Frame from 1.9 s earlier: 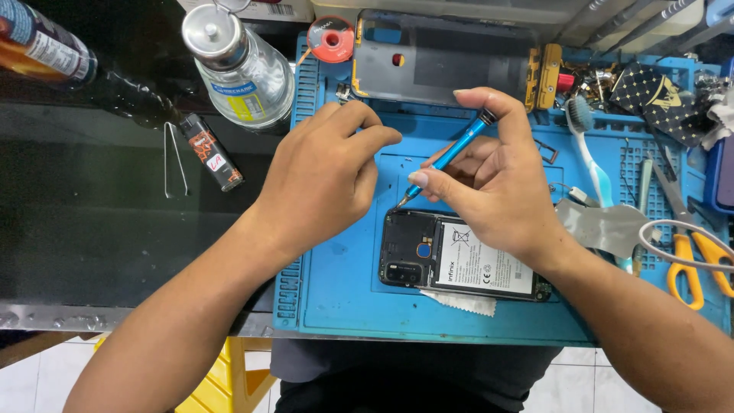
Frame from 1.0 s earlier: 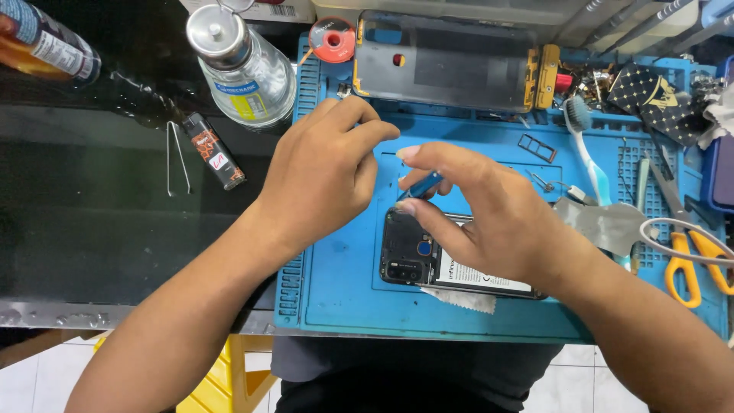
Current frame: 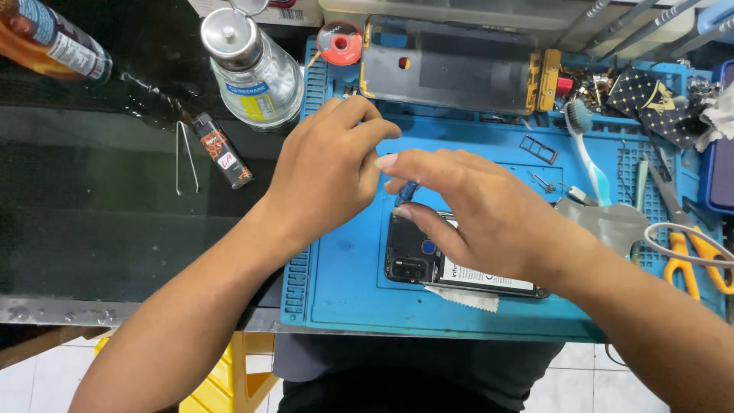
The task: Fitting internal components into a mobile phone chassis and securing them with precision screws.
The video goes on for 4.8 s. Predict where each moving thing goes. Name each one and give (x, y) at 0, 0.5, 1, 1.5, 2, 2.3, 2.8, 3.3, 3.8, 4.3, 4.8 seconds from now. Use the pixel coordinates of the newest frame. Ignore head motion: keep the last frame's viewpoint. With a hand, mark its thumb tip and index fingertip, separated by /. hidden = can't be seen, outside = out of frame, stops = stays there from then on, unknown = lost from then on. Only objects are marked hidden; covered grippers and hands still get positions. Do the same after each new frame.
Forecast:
blue precision screwdriver: (407, 192) (408, 186) (416, 183) (415, 187) (416, 187) (419, 185) (421, 176) (413, 187) (420, 175) (419, 180) (423, 174)
opened black phone with white battery: (463, 255) (463, 255) (463, 255) (463, 255) (463, 255) (463, 255) (463, 255) (463, 255) (463, 255) (469, 253) (478, 237)
left hand: (367, 147)/(391, 134) (360, 141)/(386, 133) (363, 143)/(391, 132) (365, 145)/(393, 134) (367, 139)/(394, 137) (369, 142)/(397, 142) (377, 147)/(400, 150) (367, 225)/(386, 190) (384, 306)/(400, 180) (392, 291)/(390, 195) (395, 276)/(395, 189)
right hand: (408, 212)/(391, 168) (398, 206)/(390, 162) (402, 207)/(404, 158) (403, 209)/(405, 166) (409, 208)/(402, 169) (407, 206)/(408, 161) (411, 200)/(411, 150) (402, 211)/(383, 161) (419, 192)/(401, 144) (416, 200)/(395, 156) (424, 190)/(407, 143)

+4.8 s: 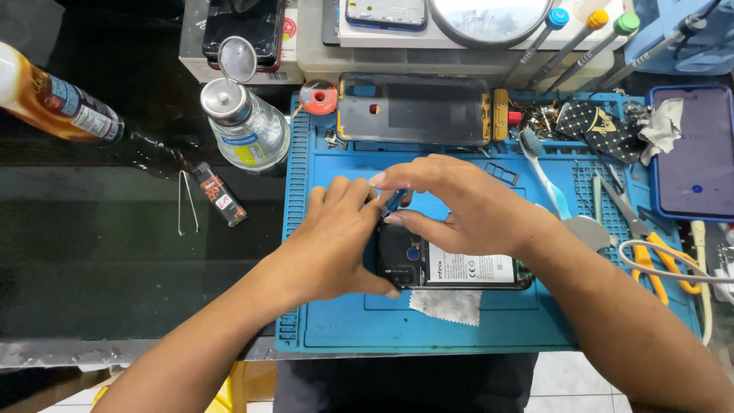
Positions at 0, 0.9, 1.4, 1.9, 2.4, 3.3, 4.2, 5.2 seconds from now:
blue precision screwdriver: (393, 202) (393, 196) (398, 189) (397, 183) (388, 199) (387, 194) (386, 196) (424, 161)
left hand: (382, 298)/(377, 218) (368, 210)/(364, 214) (365, 196)/(360, 201) (368, 192)/(365, 198) (372, 187)/(372, 194) (368, 183)/(376, 179) (368, 190)/(372, 182) (394, 210)/(385, 192)
right hand: (398, 217)/(376, 177) (386, 218)/(376, 174) (395, 209)/(387, 161) (397, 203)/(388, 141) (378, 216)/(365, 174) (383, 218)/(365, 169) (380, 215)/(365, 171) (406, 182)/(439, 124)

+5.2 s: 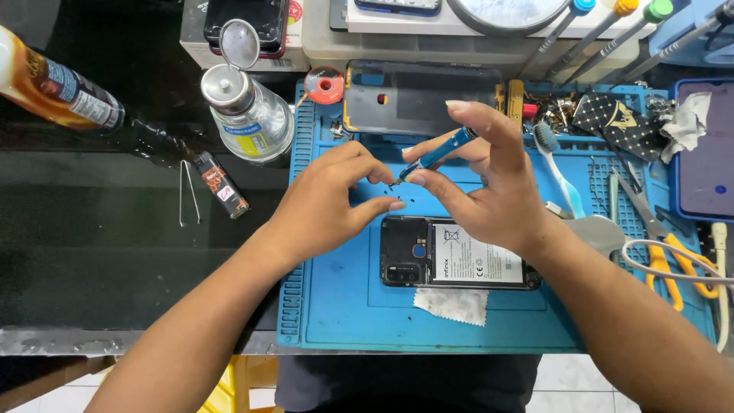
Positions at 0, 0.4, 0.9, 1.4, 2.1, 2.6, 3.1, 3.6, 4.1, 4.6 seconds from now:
blue precision screwdriver: (434, 155) (436, 157) (435, 158) (435, 158) (415, 187) (402, 201) (400, 194) stops
left hand: (400, 205)/(392, 186) (391, 194)/(383, 191) (391, 195)/(385, 190) (393, 203)/(391, 189) (369, 171)/(378, 161) (365, 171)/(377, 164) (370, 168)/(378, 166) (373, 169)/(380, 165) stops
right hand: (414, 177)/(451, 116) (417, 179)/(454, 119) (414, 181)/(450, 122) (413, 184)/(448, 122) (399, 211)/(416, 151) (386, 226)/(385, 179) (385, 222)/(383, 174) (390, 220)/(391, 166) (391, 217)/(378, 170) (390, 216)/(378, 163)

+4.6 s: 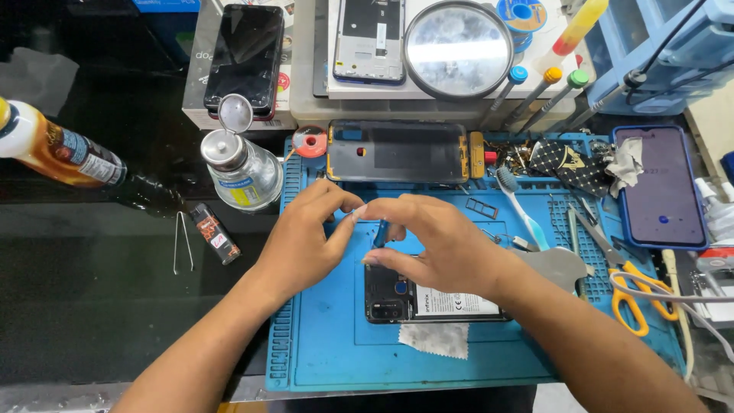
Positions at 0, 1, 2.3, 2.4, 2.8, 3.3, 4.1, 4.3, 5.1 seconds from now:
blue precision screwdriver: (381, 235) (381, 236) (378, 243) (378, 242) (378, 241) (412, 190) (406, 197) (417, 185) (417, 190)
left hand: (355, 214)/(364, 207) (357, 214)/(364, 207) (356, 216)/(365, 208) (356, 216)/(365, 208) (356, 216)/(365, 208) (360, 226)/(367, 212) (357, 220)/(362, 209) (353, 251)/(380, 219) (369, 229)/(365, 227)
right hand: (371, 257)/(357, 211) (372, 259)/(358, 213) (374, 262)/(351, 221) (373, 261)/(352, 219) (371, 263)/(354, 220) (396, 209)/(416, 146) (393, 220)/(409, 145) (403, 204)/(429, 134) (404, 210)/(426, 141)

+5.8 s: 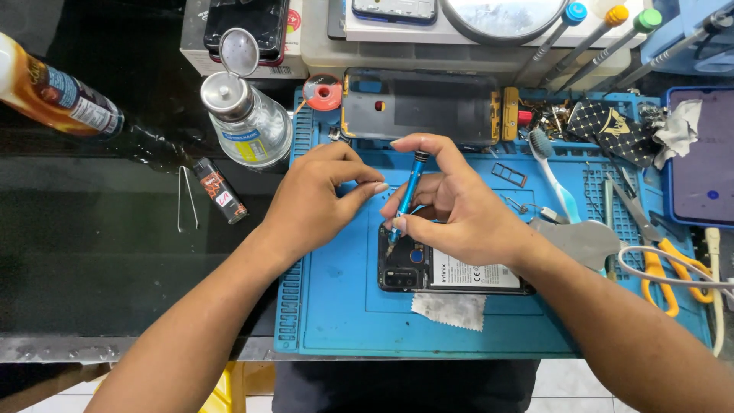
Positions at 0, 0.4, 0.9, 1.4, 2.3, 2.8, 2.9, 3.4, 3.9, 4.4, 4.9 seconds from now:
blue precision screwdriver: (407, 198) (406, 199) (396, 240) (395, 241) (395, 248) (396, 241) (396, 242) (396, 244) (393, 246) (392, 250) (391, 254)
right hand: (399, 221)/(394, 151) (398, 226)/(391, 156) (384, 270)/(377, 221) (381, 265)/(380, 228) (388, 266)/(375, 234) (384, 262)/(374, 222) (384, 263)/(372, 226) (385, 262)/(371, 229) (385, 262)/(367, 233) (382, 266)/(371, 240) (377, 267)/(367, 244)

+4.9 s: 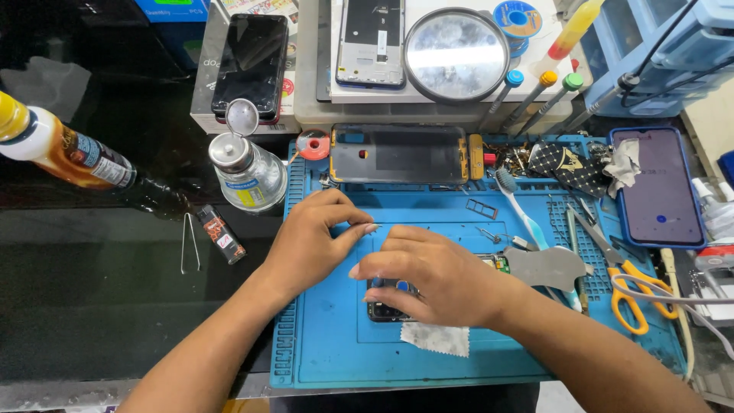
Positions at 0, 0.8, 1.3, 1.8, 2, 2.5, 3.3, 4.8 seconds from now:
blue precision screwdriver: (376, 282) (375, 282) (377, 281) (373, 284) (376, 285) (401, 243) (424, 204) (428, 200)
left hand: (366, 226)/(371, 223) (366, 226)/(371, 223) (367, 228)/(373, 223) (367, 227)/(372, 224) (367, 229)/(373, 225) (368, 230)/(376, 227) (385, 238)/(382, 233) (369, 221)/(377, 215)
right hand: (364, 295)/(354, 274) (368, 293)/(352, 272) (369, 293)/(357, 273) (367, 294)/(350, 270) (371, 291)/(351, 274) (385, 268)/(392, 207) (401, 226)/(437, 172) (404, 222)/(426, 151)

